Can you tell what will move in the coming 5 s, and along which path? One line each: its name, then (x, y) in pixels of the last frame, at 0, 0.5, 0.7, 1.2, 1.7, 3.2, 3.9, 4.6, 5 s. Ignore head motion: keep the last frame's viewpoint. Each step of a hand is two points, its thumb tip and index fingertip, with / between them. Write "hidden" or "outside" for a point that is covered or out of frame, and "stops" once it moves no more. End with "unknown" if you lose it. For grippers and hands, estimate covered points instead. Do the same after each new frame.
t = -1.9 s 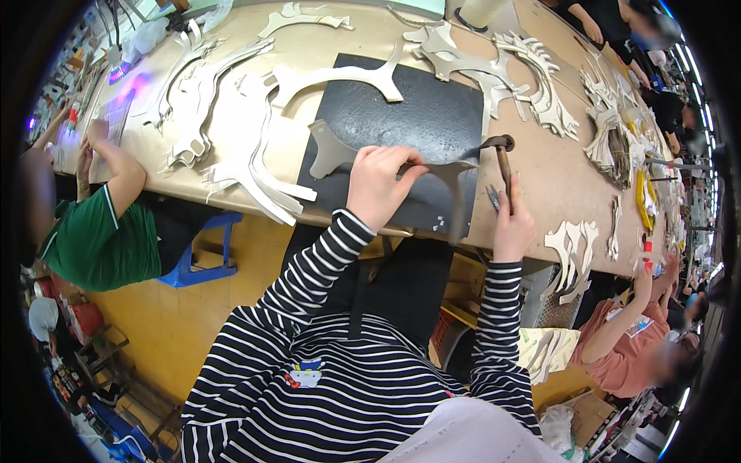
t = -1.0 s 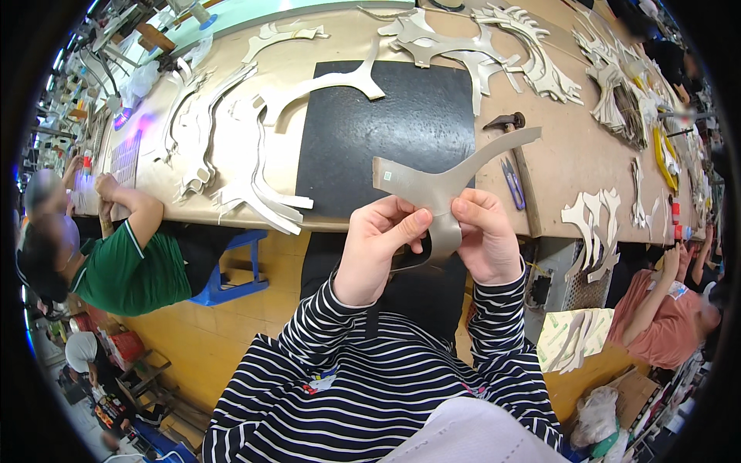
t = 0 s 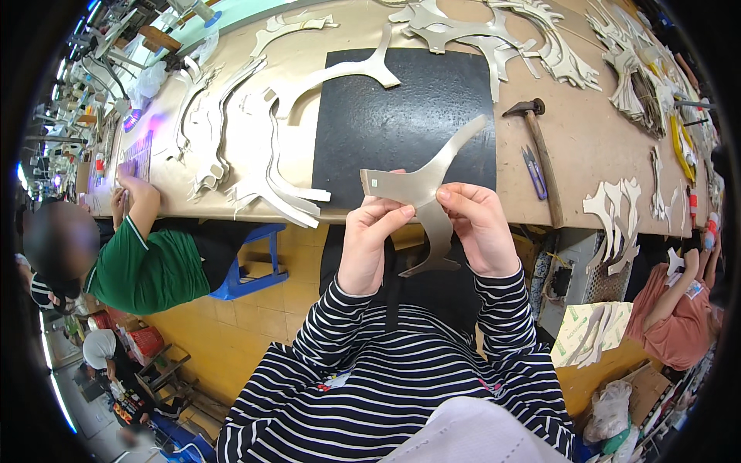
Y-shaped beige leather piece: (425, 194) (425, 200) (425, 203) (431, 213) (427, 217) (429, 218) (435, 234) (437, 233) (430, 242)
left hand: (405, 212)/(417, 200) (413, 219)/(422, 207) (413, 221)/(412, 187) (427, 231)/(415, 190) (425, 234)/(415, 201) (415, 230)/(431, 224) (412, 255)/(441, 237) (418, 249)/(442, 249) (413, 262)/(441, 254)
right hand: (442, 192)/(431, 196) (442, 194)/(431, 199) (443, 195)/(433, 200) (446, 200)/(436, 208) (440, 203)/(434, 211) (433, 235)/(432, 239) (443, 243)/(426, 239) (439, 251)/(423, 248) (435, 256)/(428, 269)

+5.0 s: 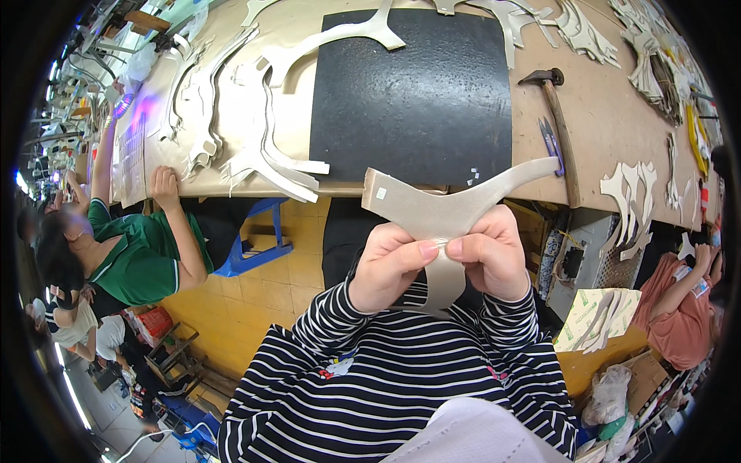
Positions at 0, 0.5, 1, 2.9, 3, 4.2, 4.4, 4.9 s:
Y-shaped beige leather piece: (440, 222) (413, 201) (431, 184) (419, 178) (419, 177) (408, 209) (422, 132) (425, 127)
purple thread snips: (552, 147) (552, 147) (552, 147) (546, 147) (547, 146) (542, 139) (546, 147) (513, 150)
left hand: (421, 245)/(451, 235) (391, 220)/(430, 209) (420, 207)/(433, 206) (399, 193)/(422, 182) (401, 195)/(422, 183) (394, 217)/(389, 210) (400, 164)/(414, 152) (432, 155)/(424, 124)
right hand: (446, 239)/(437, 252) (485, 197)/(492, 230) (447, 196)/(444, 203) (541, 145)/(550, 131) (542, 145)/(550, 132) (535, 169)/(531, 158) (542, 144)/(548, 132) (508, 145)/(508, 141)

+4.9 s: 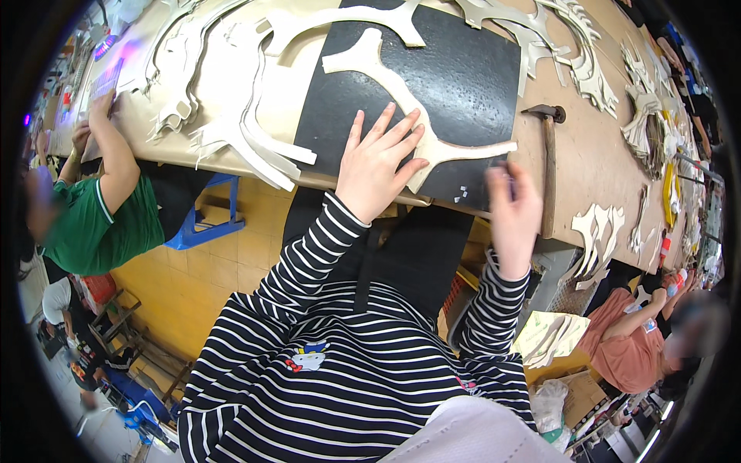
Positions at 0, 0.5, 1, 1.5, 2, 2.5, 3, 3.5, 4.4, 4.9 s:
Y-shaped beige leather piece: (421, 133) (423, 127) (423, 130) (423, 129) (424, 128) (422, 126) (421, 122) (424, 125) (382, 108) (392, 91)
wooden-handled hammer: (550, 162) (550, 162) (550, 162) (550, 162) (550, 162) (550, 162) (550, 162) (550, 162) (547, 146) (571, 148)
purple thread snips: (505, 176) (442, 151) (440, 153) (441, 148) (434, 153) (430, 152) (432, 149) (433, 148) (529, 171) (529, 171)
left hand: (422, 162)/(421, 130) (424, 161)/(422, 134) (418, 149)/(419, 141) (420, 145)/(419, 136) (418, 139)/(416, 130) (417, 142)/(416, 135) (417, 144)/(409, 131) (414, 143)/(401, 130) (361, 109)/(367, 98) (378, 95)/(372, 78)
right hand: (501, 170)/(500, 165) (441, 158)/(451, 170) (440, 162)/(448, 172) (440, 160)/(447, 170) (436, 161)/(447, 169) (432, 162)/(445, 171) (435, 155)/(445, 167) (435, 154)/(440, 161) (545, 162)/(557, 153) (559, 173)/(557, 165)

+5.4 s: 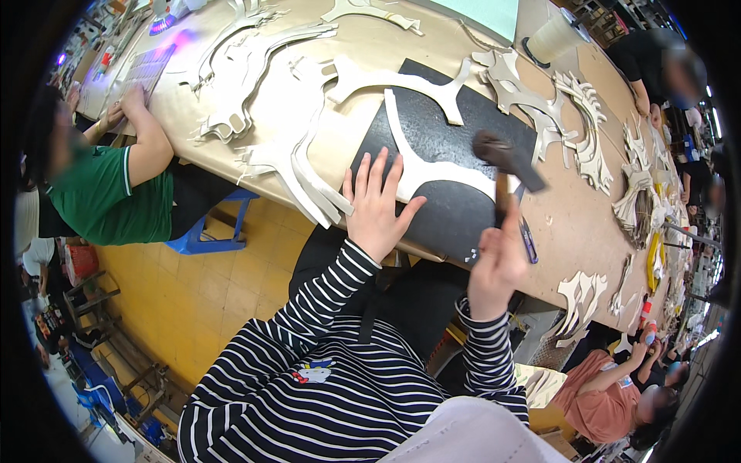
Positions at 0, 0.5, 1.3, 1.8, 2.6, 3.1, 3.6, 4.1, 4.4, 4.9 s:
Y-shaped beige leather piece: (424, 171) (421, 173) (419, 173) (423, 173) (459, 185) (440, 182) (454, 176) (401, 83) (417, 82) (396, 91)
wooden-handled hammer: (502, 191) (443, 190) (447, 201) (460, 208) (547, 235) stops
left hand: (419, 197)/(399, 161) (414, 198)/(402, 164) (409, 195)/(401, 164) (407, 194)/(403, 165) (452, 183)/(455, 167) (440, 207)/(446, 177) (435, 185)/(438, 176) (386, 92)/(374, 77) (405, 92)/(406, 74) (449, 222)/(460, 197)
right hand: (489, 233)/(509, 200) (450, 225)/(454, 187) (451, 234)/(457, 198) (464, 241)/(472, 212) (464, 207)/(454, 198) (452, 218)/(448, 216) (447, 220)/(445, 216) (445, 216)/(444, 211) stops

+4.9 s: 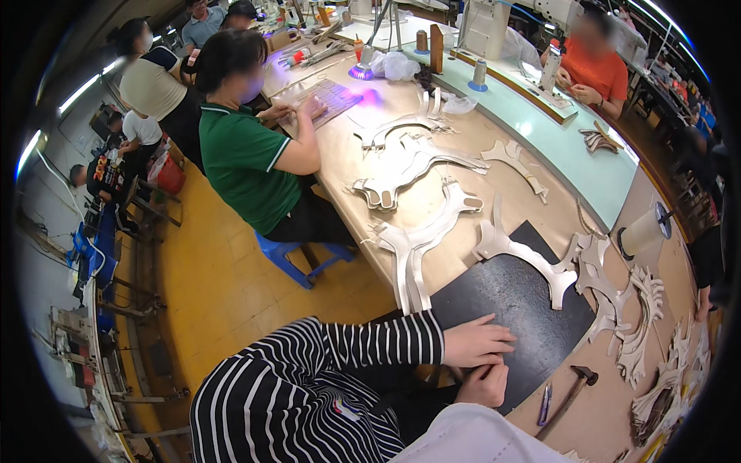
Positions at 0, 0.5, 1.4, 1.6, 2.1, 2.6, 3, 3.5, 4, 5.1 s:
bunch of curved beige leather pieces: outside outside outside outside outside outside outside outside outside (540, 440)
left hand: (494, 361)/(512, 346) (492, 356)/(502, 345) (490, 352)/(502, 345) (489, 353)/(501, 345) (489, 353)/(501, 346) (484, 346)/(497, 342) (484, 341)/(496, 338) (482, 335)/(496, 330) (480, 335)/(495, 328) (500, 417)/(514, 407)
right hand: (494, 359)/(498, 354) (523, 378)/(524, 370) (580, 433)/(585, 427) (582, 431)/(587, 427) (583, 432)/(588, 432) (585, 462)/outside outside outside outside (504, 445)/(523, 434)

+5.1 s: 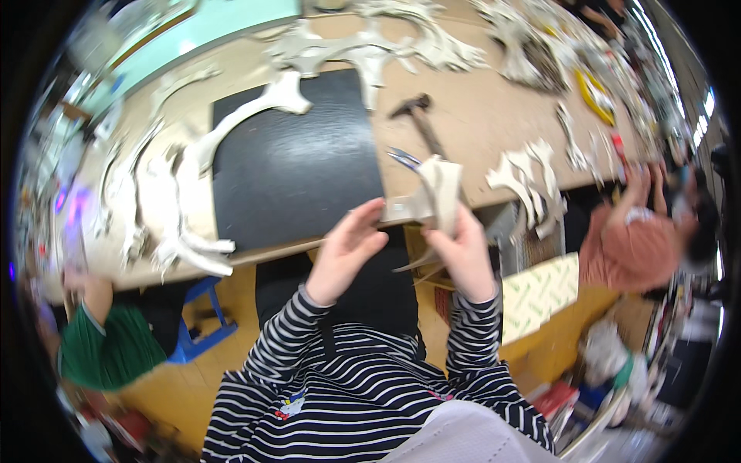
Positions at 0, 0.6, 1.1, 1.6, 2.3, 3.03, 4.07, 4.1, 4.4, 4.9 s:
purple thread snips: (405, 160) (411, 161) (418, 174) (397, 213) (379, 231) (371, 239) hidden hidden hidden (376, 232)
bunch of curved beige leather pieces: (440, 197) (289, 170) (281, 168) (277, 175) (281, 217) (279, 227) (280, 230) (281, 230) (282, 225) (288, 228)
left hand: (379, 229)/(381, 207) (298, 189)/(280, 135) (302, 177)/(301, 155) (298, 195)/(312, 172) (325, 221)/(329, 194) (329, 236)/(327, 221) (333, 246)/(332, 231) (333, 247)/(332, 232) (331, 241)/(330, 224) (331, 249)/(327, 240)
right hand: (427, 234)/(428, 207) (409, 168)/(418, 149) (417, 177)/(416, 172) (375, 214)/(372, 199) (351, 232)/(345, 236) (352, 239)/(352, 229) (356, 248)/(355, 239) (356, 249)/(355, 240) (356, 244)/(355, 239) (347, 240)/(345, 237)

